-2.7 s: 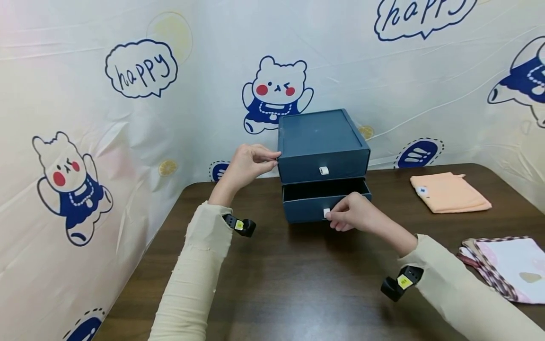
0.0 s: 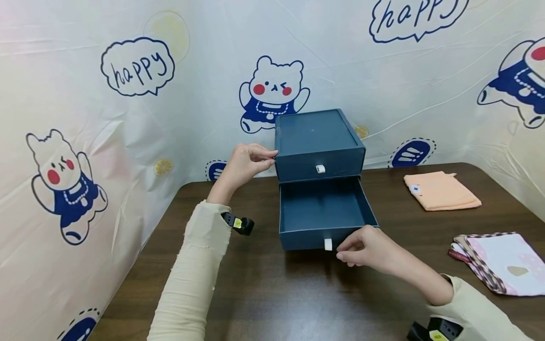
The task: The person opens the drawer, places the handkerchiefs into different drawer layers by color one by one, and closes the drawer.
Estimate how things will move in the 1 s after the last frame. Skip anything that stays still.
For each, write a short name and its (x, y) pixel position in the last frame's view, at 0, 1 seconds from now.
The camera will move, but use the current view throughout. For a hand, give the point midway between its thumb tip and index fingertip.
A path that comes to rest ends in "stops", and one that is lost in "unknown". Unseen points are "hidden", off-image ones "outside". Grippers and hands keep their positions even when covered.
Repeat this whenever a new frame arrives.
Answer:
right hand: (329, 255) (370, 247)

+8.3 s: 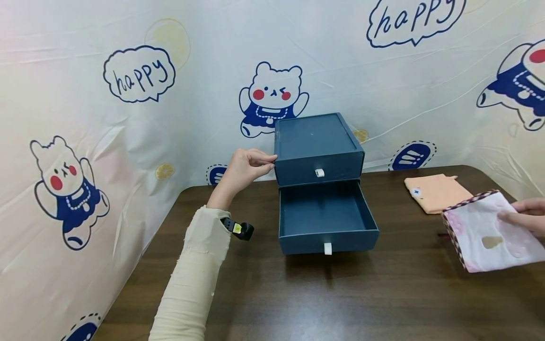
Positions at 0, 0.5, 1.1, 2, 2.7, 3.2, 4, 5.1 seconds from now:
white-pink handkerchief with checkered trim: hidden (471, 220) (451, 207) (414, 191) (378, 182) (352, 182) (320, 189) (315, 207)

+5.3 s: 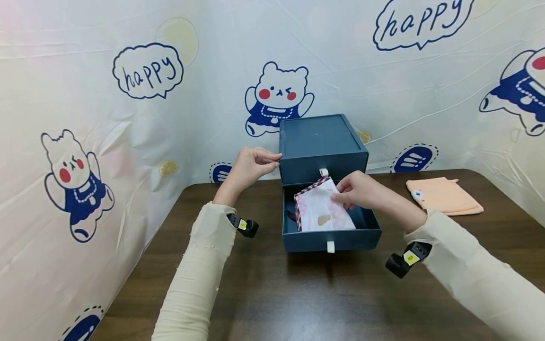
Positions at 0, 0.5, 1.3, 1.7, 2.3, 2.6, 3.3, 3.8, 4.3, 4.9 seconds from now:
right hand: (326, 199) (331, 200) (337, 200) (342, 200) (353, 200) (359, 201) (380, 216) (380, 234) (360, 247) (334, 259)

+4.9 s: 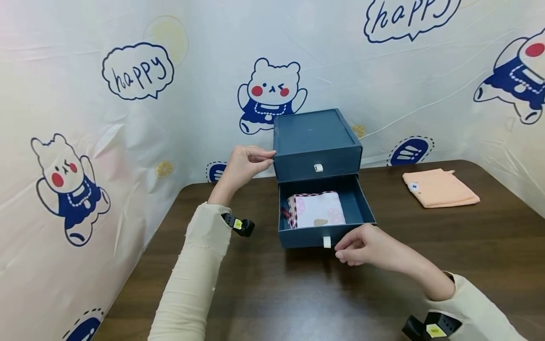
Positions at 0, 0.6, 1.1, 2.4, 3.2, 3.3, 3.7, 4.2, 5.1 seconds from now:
blue middle drawer with white tab: (325, 230) (325, 229) (321, 222) (314, 199) (312, 190) (311, 191) (316, 189) stops
right hand: (328, 254) (319, 250) (316, 241) (313, 210) (312, 200) (312, 200) (312, 205) (315, 215) (314, 220)

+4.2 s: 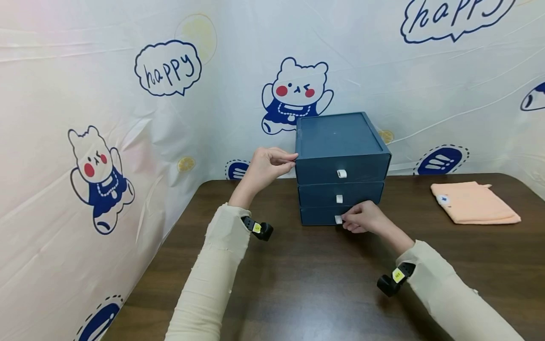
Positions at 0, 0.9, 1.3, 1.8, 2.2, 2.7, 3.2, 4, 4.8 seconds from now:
blue bottom drawer with white tab: (333, 216) (334, 216) (335, 219) (338, 223) (339, 226) (342, 232) (342, 237) (342, 242) (343, 244)
right hand: (336, 221) (334, 226) (335, 230) (337, 239) (338, 247) (340, 258) (341, 266) (343, 280) (343, 284)

